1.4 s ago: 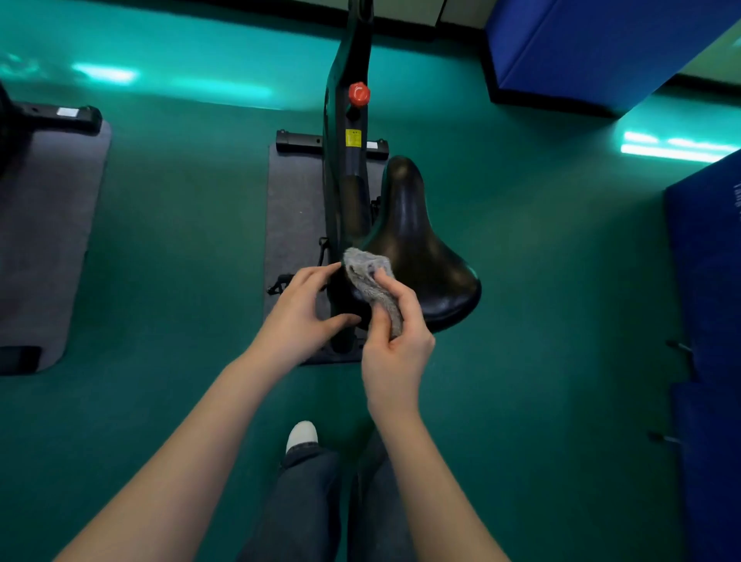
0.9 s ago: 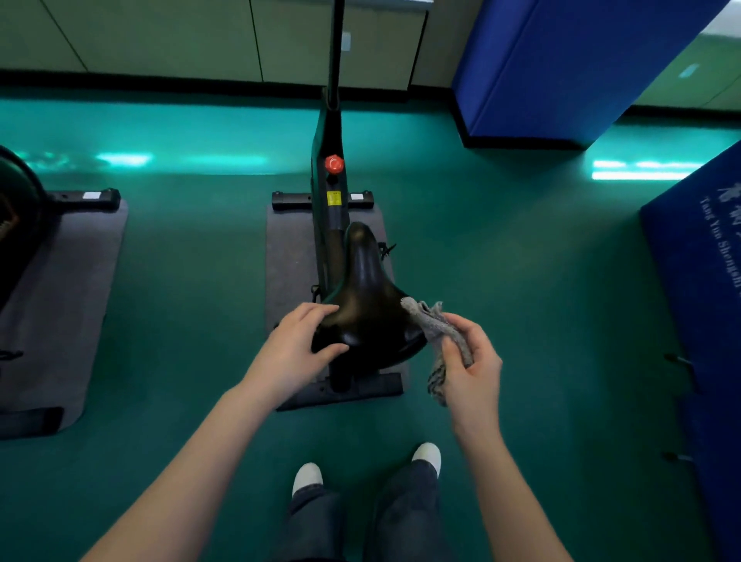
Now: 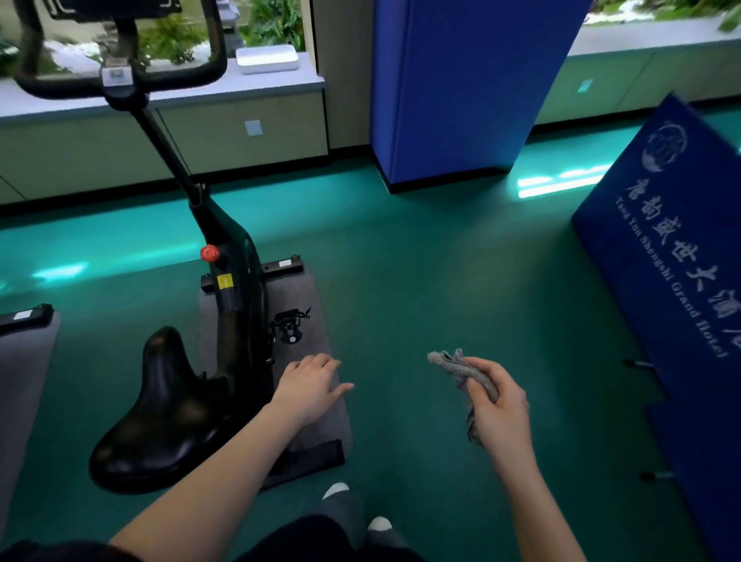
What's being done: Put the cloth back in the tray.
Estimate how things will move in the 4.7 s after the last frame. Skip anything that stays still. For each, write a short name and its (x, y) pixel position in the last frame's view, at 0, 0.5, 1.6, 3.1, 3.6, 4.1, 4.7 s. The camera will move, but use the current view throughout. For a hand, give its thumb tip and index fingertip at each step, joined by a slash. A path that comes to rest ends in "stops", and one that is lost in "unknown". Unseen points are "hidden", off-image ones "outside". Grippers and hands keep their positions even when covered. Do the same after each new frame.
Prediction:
gray cleaning cloth: (465, 375) (426, 254) (445, 100) (327, 5) outside outside outside
left hand: (352, 380)/(338, 357) (347, 288)/(332, 279) (395, 124)/(377, 124) (295, 30)/(285, 36) (242, 4)/(235, 9) outside outside
right hand: (468, 382)/(460, 364) (429, 259)/(418, 246) (445, 103)/(438, 94) (329, 6)/outside outside outside outside

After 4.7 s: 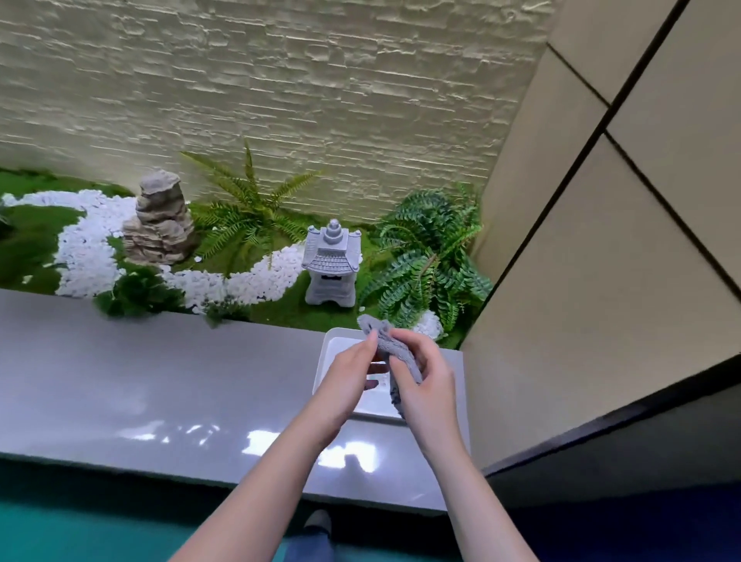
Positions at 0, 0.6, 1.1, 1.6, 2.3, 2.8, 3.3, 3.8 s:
gray cleaning cloth: (394, 353) (367, 295) (387, 308) (383, 318) (388, 347) (381, 366) (377, 374) (377, 373)
left hand: (375, 331)/(401, 342) (371, 280)/(383, 299) (368, 283)/(382, 287) (371, 300)/(378, 296) (366, 321)/(363, 335) (364, 348)/(365, 353) (362, 368)/(359, 353) (370, 380)/(363, 350)
right hand: (394, 361)/(387, 333) (362, 300)/(380, 277) (418, 292)/(411, 308) (410, 297)/(393, 306) (412, 326)/(406, 333) (394, 357)/(396, 354) (392, 369)/(398, 352) (385, 375)/(393, 352)

